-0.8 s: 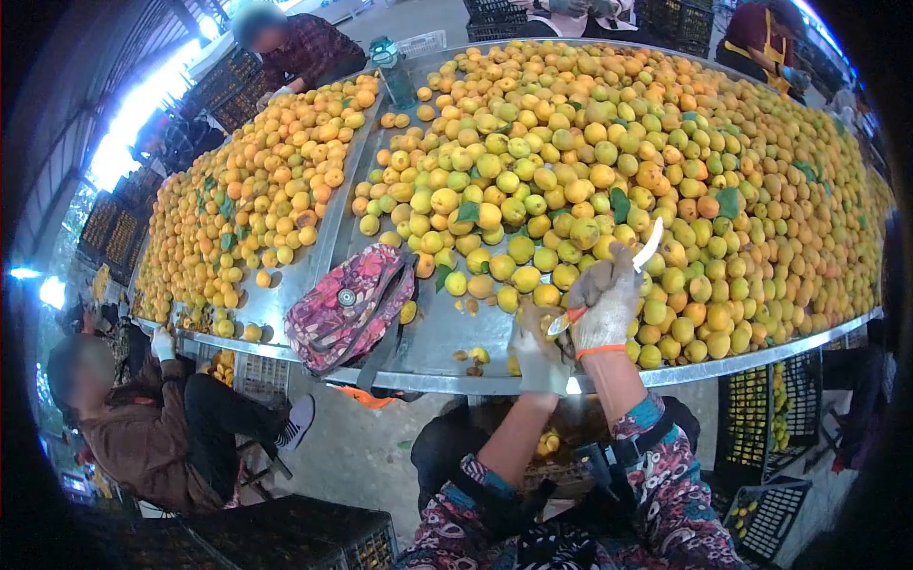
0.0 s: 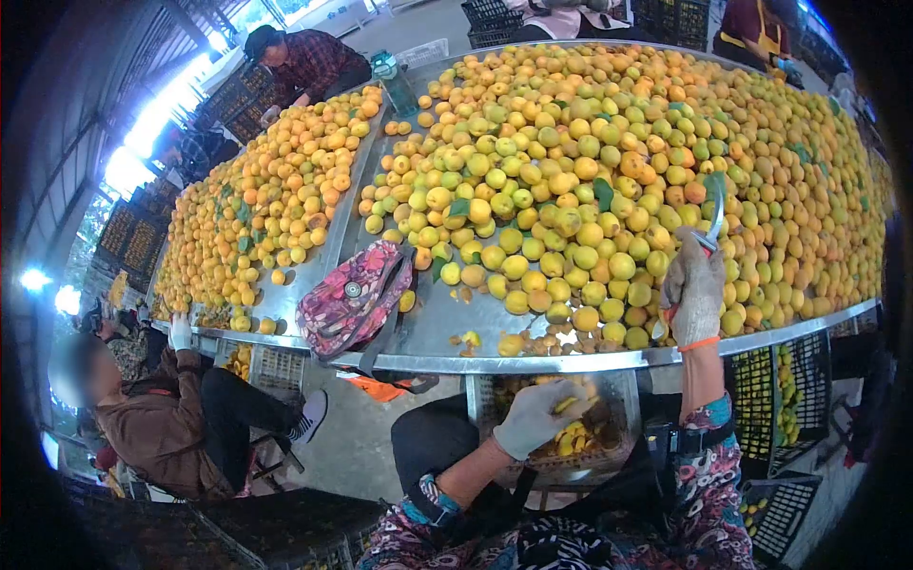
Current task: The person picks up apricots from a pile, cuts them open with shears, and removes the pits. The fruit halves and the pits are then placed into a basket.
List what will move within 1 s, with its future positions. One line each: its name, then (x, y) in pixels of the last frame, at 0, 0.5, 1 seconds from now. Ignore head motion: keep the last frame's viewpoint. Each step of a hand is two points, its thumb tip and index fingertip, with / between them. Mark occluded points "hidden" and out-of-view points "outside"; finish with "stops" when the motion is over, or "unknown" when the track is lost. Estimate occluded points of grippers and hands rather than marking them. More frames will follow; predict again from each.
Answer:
curved knife with orange handle: (700, 251) (729, 252) (770, 267)
left hand: (575, 404)/(578, 390) (480, 254)/(479, 236) (580, 322)/(570, 304)
right hand: (687, 232)/(681, 233) (714, 235)/(709, 237) (769, 254)/(763, 260)

